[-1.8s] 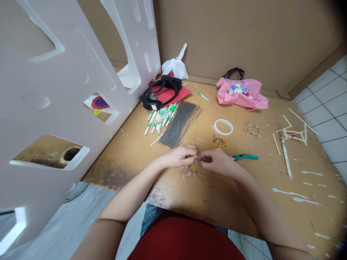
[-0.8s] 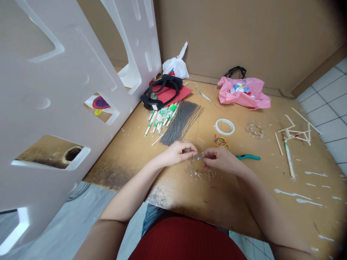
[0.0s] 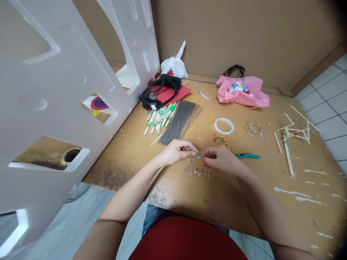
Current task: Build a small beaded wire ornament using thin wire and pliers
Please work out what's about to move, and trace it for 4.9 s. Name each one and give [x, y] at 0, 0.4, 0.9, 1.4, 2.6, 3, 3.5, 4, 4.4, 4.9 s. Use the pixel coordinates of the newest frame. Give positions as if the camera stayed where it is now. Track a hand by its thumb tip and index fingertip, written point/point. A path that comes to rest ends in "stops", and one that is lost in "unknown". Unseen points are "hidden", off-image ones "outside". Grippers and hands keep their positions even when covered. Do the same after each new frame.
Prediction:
beaded wire ornament: [199, 165] [201, 165] [199, 164] [196, 159] [197, 159] [196, 160] stops
teal-handled pliers: [240, 157] [240, 157] [240, 157] [240, 157] [240, 157] [235, 160] [248, 158] [228, 160] [230, 162] [239, 163]
left hand: [197, 154]/[196, 154] [198, 155]/[197, 155] [197, 149]/[196, 149] [195, 143]/[194, 145] [195, 143]/[194, 146] [194, 143]/[193, 144] [195, 143]/[195, 145] [197, 146]/[196, 149] [197, 146]/[196, 149] [200, 150]/[198, 151]
right hand: [205, 161]/[202, 161] [205, 159]/[202, 158] [205, 158]/[202, 157] [203, 155]/[201, 156] [216, 154]/[212, 150] [243, 172]/[239, 154] [251, 167]/[241, 153] [240, 167]/[229, 156] [242, 170]/[230, 156] [249, 174]/[239, 162]

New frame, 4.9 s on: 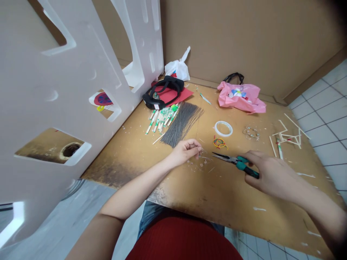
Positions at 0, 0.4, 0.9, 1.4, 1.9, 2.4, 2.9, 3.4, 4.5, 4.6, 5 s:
beaded wire ornament: [200, 160] [201, 161] [202, 159] [200, 160] [200, 161] [203, 160] [208, 164] [213, 161] [209, 163] stops
teal-handled pliers: [240, 162] [228, 164] [219, 160] [217, 157] [219, 158] [226, 159] [231, 159] [237, 159] [233, 163] [232, 163] [229, 166]
left hand: [204, 149]/[202, 151] [204, 149]/[202, 151] [203, 146]/[201, 148] [200, 148]/[197, 152] [201, 146]/[201, 151] [199, 144]/[200, 146] [195, 152]/[190, 156] [203, 152]/[198, 164] [205, 151]/[203, 151] [205, 151]/[203, 151] [208, 155]/[204, 155]
right hand: [248, 174]/[239, 163] [236, 172]/[229, 161] [213, 169]/[210, 161] [209, 165]/[206, 158] [210, 166]/[207, 159] [218, 165]/[213, 158] [226, 166]/[219, 159] [229, 167]/[223, 159] [226, 172]/[219, 163] [225, 172]/[219, 163] [222, 174]/[216, 165]

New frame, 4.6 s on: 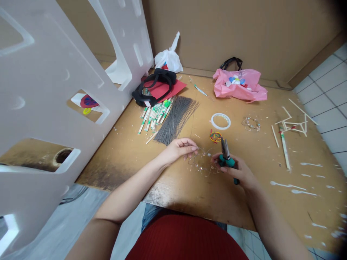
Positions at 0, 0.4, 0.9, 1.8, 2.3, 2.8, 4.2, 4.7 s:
teal-handled pliers: [227, 160] [223, 163] [221, 164] [223, 164] [223, 162] [221, 166] [227, 163] [227, 165]
left hand: [197, 149]/[196, 148] [201, 153]/[197, 152] [199, 155]/[198, 156] [202, 149]/[196, 150] [204, 155]/[201, 151] [204, 154]/[201, 154] [196, 152]/[197, 153] [196, 153]/[197, 153]
right hand: [220, 169]/[214, 160] [217, 171]/[211, 162] [215, 173]/[209, 163] [215, 172]/[210, 163] [216, 170]/[211, 161] [214, 172]/[209, 160] [234, 167]/[238, 166] [232, 168]/[237, 168]

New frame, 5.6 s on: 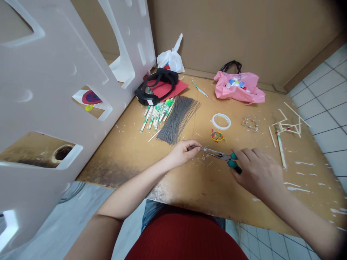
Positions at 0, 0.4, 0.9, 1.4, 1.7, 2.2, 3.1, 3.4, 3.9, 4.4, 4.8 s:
beaded wire ornament: [202, 157] [201, 160] [200, 165] [200, 163] [201, 164] [202, 161] [202, 155] [201, 154] [201, 161] [206, 158] [202, 159]
teal-handled pliers: [230, 159] [231, 157] [229, 157] [231, 159] [231, 160] [231, 157] [227, 155] [225, 155] [234, 151] stops
left hand: [202, 149]/[202, 152] [202, 153]/[202, 156] [202, 155]/[203, 158] [202, 155]/[203, 158] [202, 155]/[202, 158] [203, 152]/[202, 156] [201, 143]/[199, 150] [200, 141]/[199, 148] [204, 146]/[202, 155] [202, 150]/[200, 148] [200, 148]/[200, 146]
right hand: [234, 161]/[235, 153] [238, 157]/[238, 154] [240, 154]/[239, 155] [239, 158]/[243, 160] [239, 159]/[241, 161] [238, 161]/[239, 160] [229, 161]/[228, 151] [224, 162]/[223, 150] [206, 154]/[207, 155] [213, 151]/[215, 152] [211, 153]/[213, 155]

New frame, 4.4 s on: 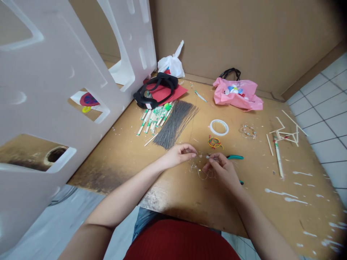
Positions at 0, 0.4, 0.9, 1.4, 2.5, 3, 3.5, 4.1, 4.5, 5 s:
beaded wire ornament: [201, 165] [198, 166] [198, 166] [198, 172] [191, 179] [184, 139] [188, 140] [190, 156] [193, 172] [193, 173]
left hand: [197, 157]/[196, 155] [196, 154]/[196, 152] [196, 154]/[196, 152] [201, 163]/[199, 160] [190, 173]/[192, 171] [179, 132]/[179, 131] [181, 135]/[180, 133] [186, 148]/[186, 146] [192, 161]/[192, 159] [192, 163]/[193, 161]
right hand: [209, 158]/[211, 159] [206, 160]/[209, 162] [206, 162]/[208, 163] [204, 164]/[206, 166] [206, 138]/[204, 141] [194, 154]/[193, 157] [189, 156]/[187, 156] [212, 153]/[213, 154] [211, 156]/[215, 156] [211, 158]/[211, 157]

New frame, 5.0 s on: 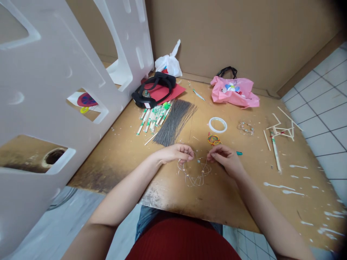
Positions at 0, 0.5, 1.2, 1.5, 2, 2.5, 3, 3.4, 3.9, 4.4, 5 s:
beaded wire ornament: [194, 170] [194, 168] [193, 165] [194, 167] [196, 165] [192, 168] [192, 165] [195, 161] [199, 159] stops
left hand: [193, 160]/[194, 158] [193, 161]/[193, 159] [194, 160]/[193, 158] [193, 161]/[193, 158] [196, 159]/[194, 157] [195, 160]/[194, 158] [198, 157]/[198, 156] [196, 149]/[194, 149] [196, 147]/[195, 148] [196, 146]/[196, 148] [198, 151]/[199, 153]
right hand: [211, 154]/[211, 154] [216, 155]/[208, 153] [212, 157]/[207, 155] [215, 158]/[211, 152] [213, 157]/[207, 155] [202, 158]/[197, 159] [200, 154]/[197, 157] [207, 152]/[206, 145] [204, 154]/[204, 153] [205, 151]/[206, 152] [204, 151]/[205, 153]

